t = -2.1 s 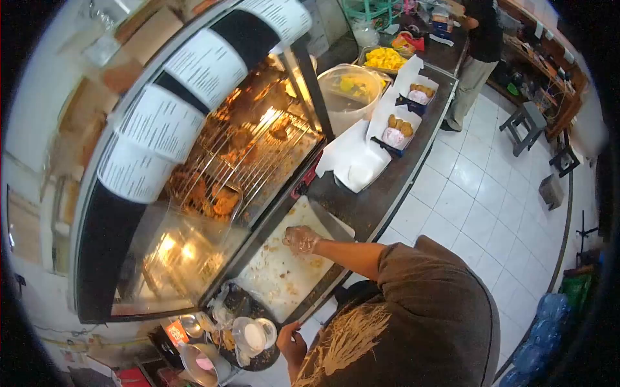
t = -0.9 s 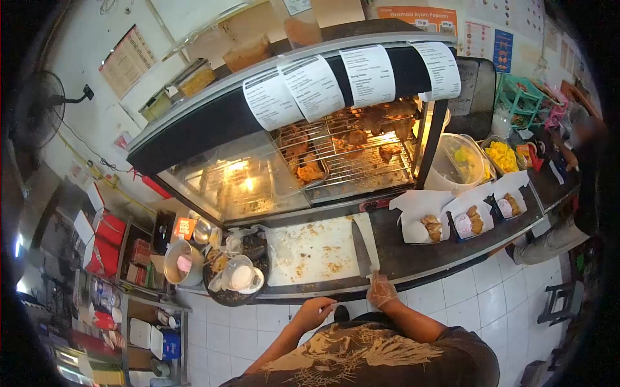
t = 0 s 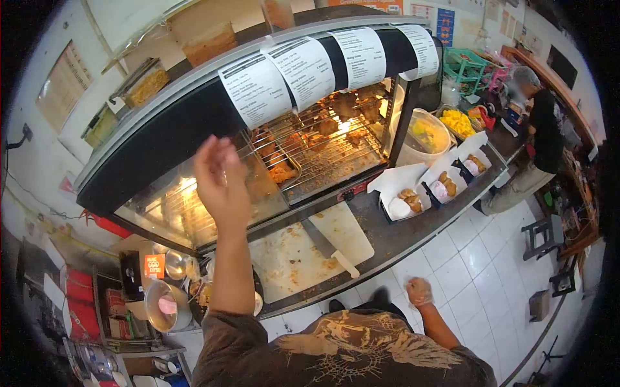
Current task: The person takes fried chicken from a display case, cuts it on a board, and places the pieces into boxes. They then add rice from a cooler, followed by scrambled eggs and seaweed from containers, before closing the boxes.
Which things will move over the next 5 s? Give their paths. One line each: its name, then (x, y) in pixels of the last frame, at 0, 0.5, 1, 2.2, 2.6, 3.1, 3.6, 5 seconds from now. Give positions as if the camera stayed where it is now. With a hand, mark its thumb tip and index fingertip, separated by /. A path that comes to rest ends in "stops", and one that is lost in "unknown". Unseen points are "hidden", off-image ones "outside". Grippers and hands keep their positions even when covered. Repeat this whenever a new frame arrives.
takeaway box with chopped chicken and plain white rice: (402, 196) (402, 196) (402, 196) (402, 196) (402, 196) (402, 196) (417, 216) (495, 153)
printed order ticket: (254, 91) (256, 90) (336, 173) (455, 177) (400, 156) (403, 168) (394, 192) (490, 123)
chopped fried chicken pieces: (411, 200) (411, 200) (411, 200) (411, 200) (411, 200) (411, 200) (419, 215) (494, 153)
left hand: (231, 153)/(215, 138) (248, 118)/(219, 105) (328, 200)/(332, 196) (458, 173)/(456, 164) (406, 169)/(409, 162) (410, 174)/(407, 164) (409, 200)/(407, 200) (501, 130)/(496, 124)
right hand: (408, 286)/(409, 282) (425, 332)/(426, 332) (435, 309)/(434, 309) (482, 275)/(480, 281) (475, 294)/(474, 298) (420, 211)/(413, 224) (423, 229)/(420, 232) (509, 169)/(508, 176)

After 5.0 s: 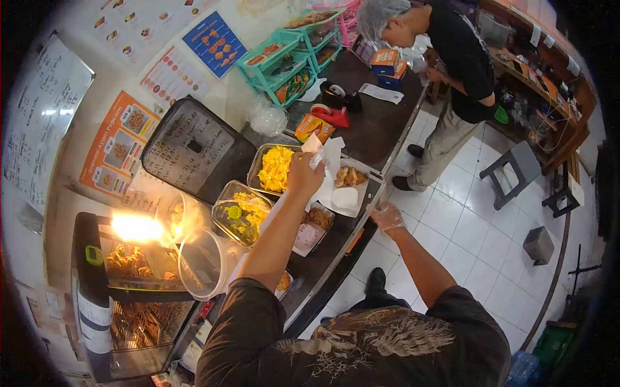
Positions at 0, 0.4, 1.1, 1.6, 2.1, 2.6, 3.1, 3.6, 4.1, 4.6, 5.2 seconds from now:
takeaway box with chicken and wrapped rice: (281, 283) (281, 283) (281, 283) (281, 283) (281, 283) (275, 283) (284, 293) (275, 298) stops
printed order ticket: (313, 146) hidden hidden hidden hidden (312, 166) (312, 166) (312, 166) (293, 163) (321, 172) (325, 168)
printed order ticket: (97, 339) (97, 339) (97, 339) (97, 339) (161, 328) (223, 284) (252, 284) stops
left hand: (322, 163)/(311, 156) (294, 193)/(283, 179) (105, 364)/(103, 366) (103, 355)/(97, 354) (170, 349)/(163, 345) (219, 294)/(208, 284) (249, 293)/(238, 281) (264, 232)/(254, 219) (317, 161)/(313, 160) (324, 165)/(316, 162) (331, 156)/(306, 147)
right hand: (368, 209)/(376, 212) (364, 207)/(374, 209) (369, 282)/(371, 288) (348, 298)/(350, 302) (354, 282)/(355, 276) (302, 288)/(300, 285) (311, 293)/(308, 287) (332, 177)/(329, 170) (370, 149)/(367, 142) (350, 140)/(345, 132) (359, 146)/(355, 140)

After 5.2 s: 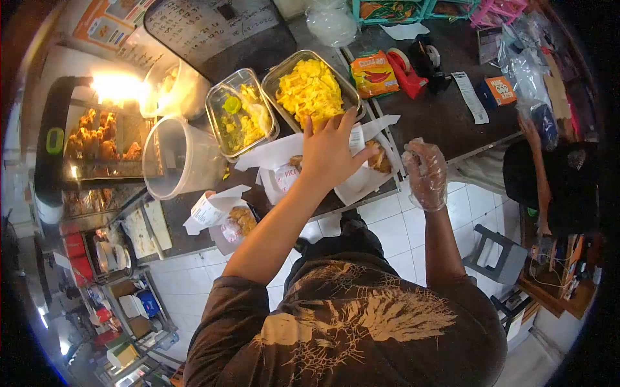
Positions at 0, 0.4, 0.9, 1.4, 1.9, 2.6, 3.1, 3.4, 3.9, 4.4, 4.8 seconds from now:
takeaway box with chopped chicken and plain white rice: (372, 166) (372, 166) (372, 166) (372, 166) (372, 166) (372, 166) (331, 160) (340, 166) (332, 168) (325, 176) (325, 176)
takeaway box with chicken and wrapped rice: (231, 221) (231, 221) (231, 221) (231, 221) (231, 221) (195, 228) (191, 224) (191, 224) (191, 224) (185, 229) (203, 216)
takeaway box with chicken and wrapped rice: (285, 172) (285, 172) (283, 181) (271, 184) (258, 192) (252, 208) (241, 217) (250, 214) (246, 221) (229, 233) (244, 225)
printed order ticket: (356, 140) (329, 143) stops
chopped fried chicken pieces: (379, 159) (379, 159) (379, 159) (379, 159) (379, 159) (379, 159) (341, 158) (348, 162) (340, 161) (338, 166) (338, 166)
left hand: (371, 148)/(351, 112) (258, 287)/(255, 278) (208, 332)/(210, 330) (194, 318)/(194, 315) (223, 275)/(211, 259) (207, 253)/(204, 254) (224, 234)/(206, 220) (223, 222)/(217, 210) (222, 230)/(218, 216) (199, 247)/(188, 238) (204, 232)/(204, 231)
right hand: (411, 158)/(413, 149) (345, 217)/(339, 212) (271, 208)/(280, 195) (261, 203)/(268, 200) (268, 215)/(262, 201) (277, 238)/(275, 227) (296, 189)/(303, 191) (308, 189)/(316, 190) (310, 200)/(315, 201) (274, 219)/(279, 210) (259, 207)/(268, 201)

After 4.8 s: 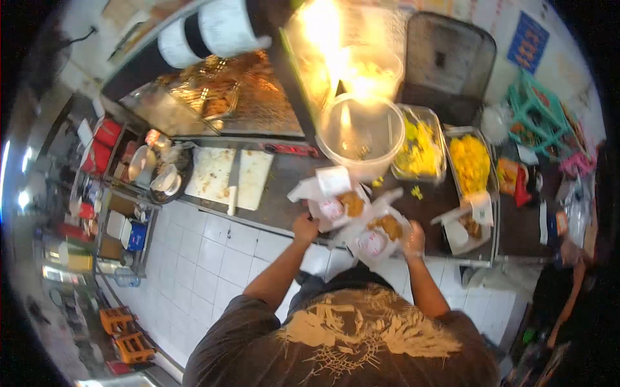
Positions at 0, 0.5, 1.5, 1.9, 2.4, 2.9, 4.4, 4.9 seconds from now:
takeaway box with chicken and wrapped rice: (335, 203) (362, 200) stops
left hand: (318, 219)/(314, 218) (305, 223)/(306, 228) (197, 306)/(198, 304) (152, 264)/(156, 264) (99, 238)/(103, 241) (75, 215)/(75, 215) (72, 209)/(71, 209) (80, 213)/(79, 211)
right hand: (403, 226)/(408, 226) (398, 249)/(405, 245) (133, 196)/(132, 190) (117, 205)/(118, 201) (94, 199)/(93, 199) (72, 208)/(67, 208) (75, 205)/(73, 207) (75, 208)/(75, 210)

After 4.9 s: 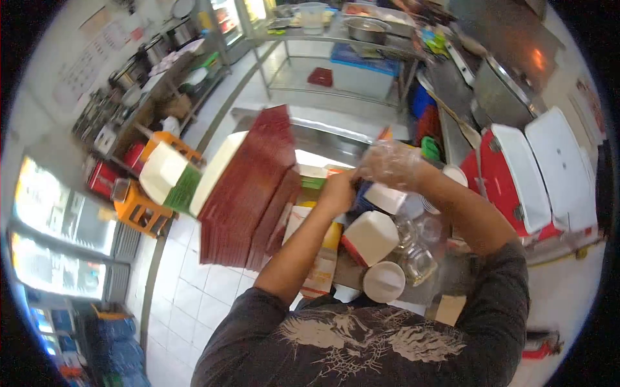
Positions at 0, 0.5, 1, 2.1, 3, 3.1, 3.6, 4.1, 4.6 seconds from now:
empty blue takeaway box: (380, 192) (381, 177) (418, 119) outside hidden hidden hidden hidden hidden
empty blue takeaway box: hidden hidden (417, 125) outside hidden hidden hidden hidden hidden
empty blue takeaway box: hidden hidden (413, 132) outside hidden hidden hidden hidden hidden
left hand: (355, 190)/(361, 176) (357, 186)/(360, 169) (351, 197)/(349, 169) outside unknown
right hand: (374, 173)/(363, 170) (383, 161)/(373, 156) (476, 87)/(471, 78) outside unknown

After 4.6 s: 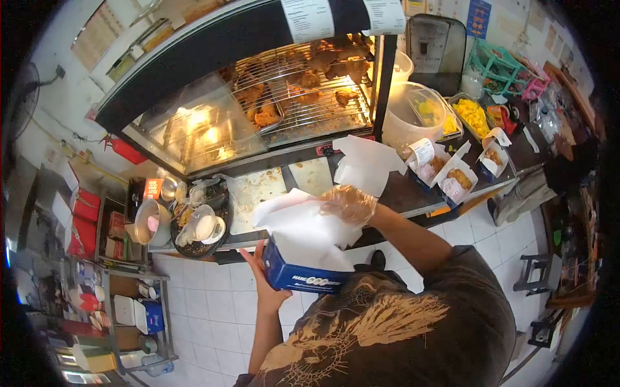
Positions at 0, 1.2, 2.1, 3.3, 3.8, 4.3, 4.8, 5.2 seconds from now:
takeaway box with chopped chicken and plain white rice: (492, 159) (492, 159) (492, 159) (492, 159) (492, 159) (494, 161) (520, 145) (521, 144)
empty blue takeaway box: (310, 235) (354, 213) (373, 204) (377, 203) hidden hidden hidden hidden
empty blue takeaway box: (303, 261) (258, 263) (263, 264) (284, 256) (397, 214) (439, 199) (432, 207) (433, 202)
chopped fried chicken pieces: (493, 157) (493, 157) (493, 157) (493, 157) (493, 157) (497, 159) (522, 147) (523, 146)
left hand: (294, 292)/(243, 246) (247, 288)/(225, 272) (250, 290)/(228, 272) (249, 285)/(247, 255) (370, 240)/(364, 218) (440, 216)/(415, 202) (435, 228)/(414, 215) (432, 222)/(412, 207)
right hand: (329, 209)/(318, 200) (361, 184)/(360, 181) (356, 187)/(355, 166) (390, 192)/(399, 186) (498, 170)/(503, 179) (500, 176)/(500, 177) (518, 162)/(520, 160) (476, 175)/(476, 173)

